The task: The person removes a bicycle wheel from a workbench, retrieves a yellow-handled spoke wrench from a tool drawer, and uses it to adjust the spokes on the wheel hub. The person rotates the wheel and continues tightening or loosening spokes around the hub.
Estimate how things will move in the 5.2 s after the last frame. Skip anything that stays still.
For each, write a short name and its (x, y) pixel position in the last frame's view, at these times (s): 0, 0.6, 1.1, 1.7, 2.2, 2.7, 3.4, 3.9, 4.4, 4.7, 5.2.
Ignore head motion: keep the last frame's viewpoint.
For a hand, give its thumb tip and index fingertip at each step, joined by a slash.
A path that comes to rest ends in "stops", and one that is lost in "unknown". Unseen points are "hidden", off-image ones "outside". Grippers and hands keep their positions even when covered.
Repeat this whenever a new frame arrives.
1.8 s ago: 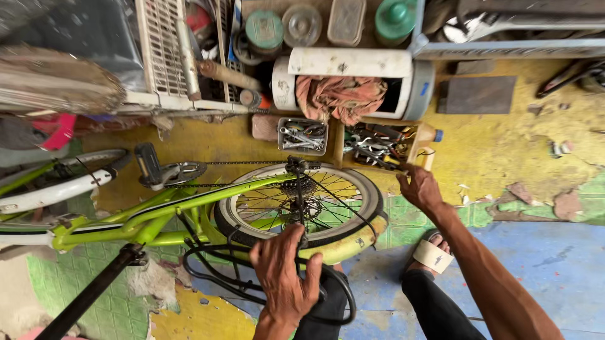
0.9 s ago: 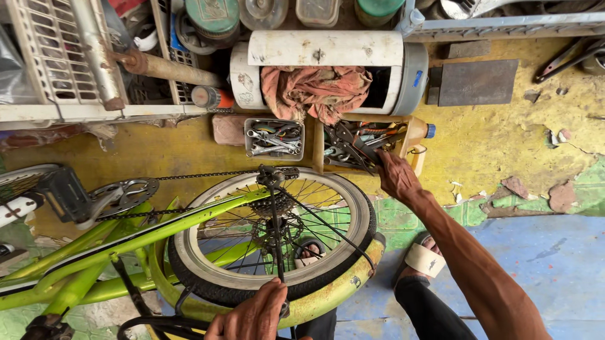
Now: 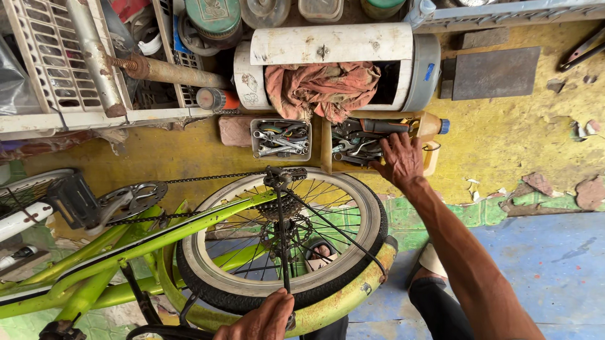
left hand: (285, 315)/(284, 298) (296, 322)/(296, 301) (301, 320)/(300, 301) (307, 314)/(309, 296) outside/(321, 301) outside unknown
right hand: (366, 164)/(382, 139) (369, 156)/(354, 149) (363, 170)/(348, 160) (367, 163)/(350, 155) (378, 163)/(357, 161) outside unknown

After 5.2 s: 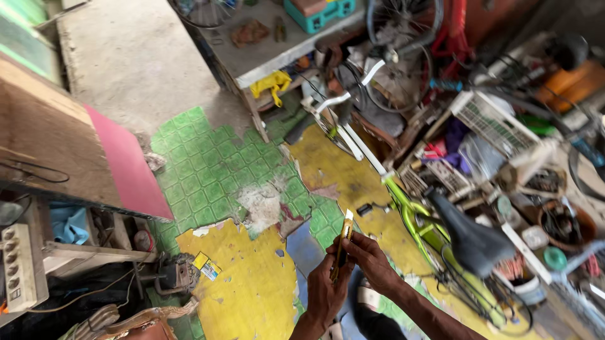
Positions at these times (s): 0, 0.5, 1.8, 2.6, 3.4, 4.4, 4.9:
yellow utility knife: (341, 246) (297, 162) (216, 32) (284, 56) (535, 284) (561, 277) (521, 230)
pink crumpled rag: (510, 267) (510, 267) (510, 267) (510, 267) (510, 267) (510, 267) (538, 214)
left hand: (350, 263)/(345, 258) (302, 175)/(308, 185) (218, 43)/(218, 51) (281, 62)/(288, 64) (546, 285)/(539, 287) (571, 267)/(565, 275) (522, 232)/(516, 231)
right hand: (345, 240)/(334, 246) (297, 169)/(290, 168) (217, 34)/(222, 23) (281, 58)/(290, 53) (523, 301)/(540, 283) (567, 293)/(563, 283) (506, 237)/(524, 223)

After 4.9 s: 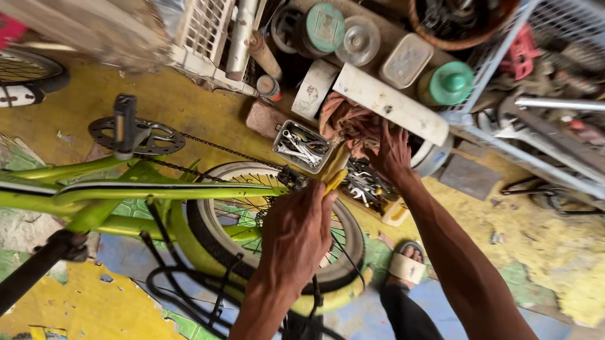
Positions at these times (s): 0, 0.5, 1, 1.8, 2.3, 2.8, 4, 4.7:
yellow utility knife: (333, 184) (337, 184) (331, 185) (333, 188) (338, 191) (338, 193) (338, 193) (323, 192)
pink crumpled rag: (352, 125) (347, 204) (369, 182) (369, 182) (369, 182) (369, 182) (368, 199) (376, 133)
dark and orange sandpaper sheet: hidden (378, 123) (383, 126) (381, 122) (379, 121) hidden (392, 112) hidden
right hand: (358, 146)/(381, 98) (362, 208)/(364, 193) (385, 148)/(393, 139) (373, 139)/(393, 129) (372, 141)/(387, 145) (411, 112)/(404, 112) (387, 213)/(378, 197) (400, 161)/(395, 129)

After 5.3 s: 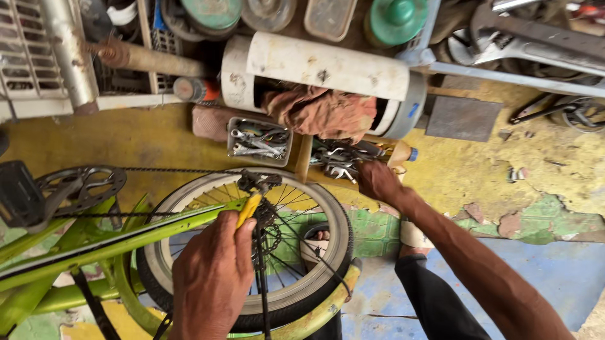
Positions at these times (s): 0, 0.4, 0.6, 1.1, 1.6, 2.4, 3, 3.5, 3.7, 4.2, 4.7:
yellow utility knife: (249, 209) (257, 216) (258, 218) (260, 219) (241, 211) (241, 214) (208, 211) (208, 206) (205, 207) (199, 206) (200, 207)
large adjustable wrench and rusty hook spanner: (534, 45) (534, 45) (534, 45) (534, 45) (534, 45) (534, 45) (534, 45) (534, 45) (534, 45) (558, 46) (604, 10)
left hand: (249, 223)/(239, 225) (259, 231)/(245, 230) (259, 232)/(246, 228) (261, 233)/(247, 230) (245, 224)/(230, 223) (246, 227)/(233, 228) (219, 222)/(207, 222) (215, 221)/(206, 222) (215, 217)/(202, 219) (210, 220)/(198, 221) (210, 216)/(199, 218)
right hand: (356, 174)/(354, 164) (349, 209)/(357, 183) (348, 208)/(354, 185) (354, 209)/(355, 182) (357, 199)/(358, 185) (366, 208)/(365, 199) (375, 220)/(373, 209) (402, 181)/(402, 169) (460, 124)/(462, 112) (510, 75)/(539, 25) (585, 12)/outside

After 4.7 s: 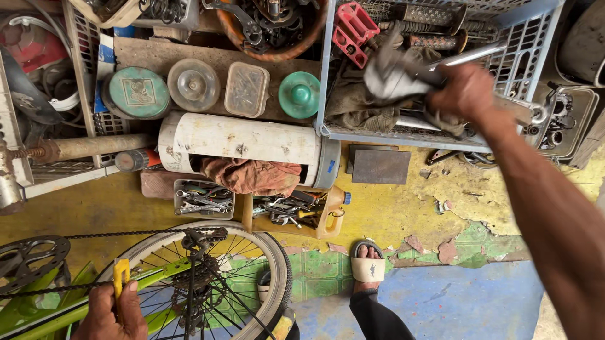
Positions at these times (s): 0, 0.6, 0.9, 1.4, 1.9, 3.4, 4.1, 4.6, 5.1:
yellow utility knife: (121, 280) (132, 278) (140, 276) outside outside hidden hidden hidden hidden
large adjustable wrench and rusty hook spanner: (449, 90) (431, 94) (442, 109) (442, 109) (442, 109) (442, 109) hidden hidden hidden
left hand: (130, 288)/(119, 291) (139, 285)/(128, 288) (147, 284)/(135, 287) outside outside unknown
right hand: (434, 92)/(433, 78) (400, 102)/(408, 93) (380, 151)/(389, 127) outside/(234, 320) outside unknown

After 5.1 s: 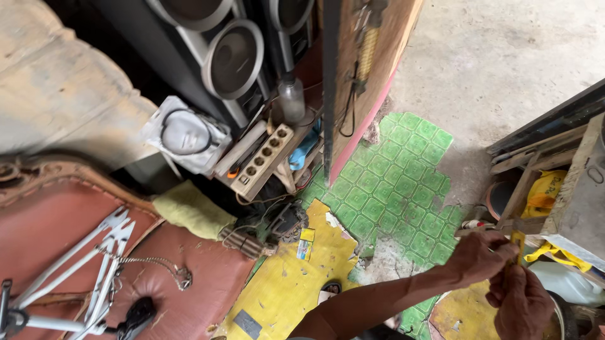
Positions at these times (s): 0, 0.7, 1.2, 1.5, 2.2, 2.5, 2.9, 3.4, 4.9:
yellow utility knife: (515, 251) (595, 159) outside outside outside outside outside outside outside
left hand: (516, 251)/(513, 252) (601, 157)/(596, 166) outside outside outside outside outside outside outside
right hand: (518, 269)/(503, 267) (585, 177)/(570, 173) outside outside outside outside outside outside outside

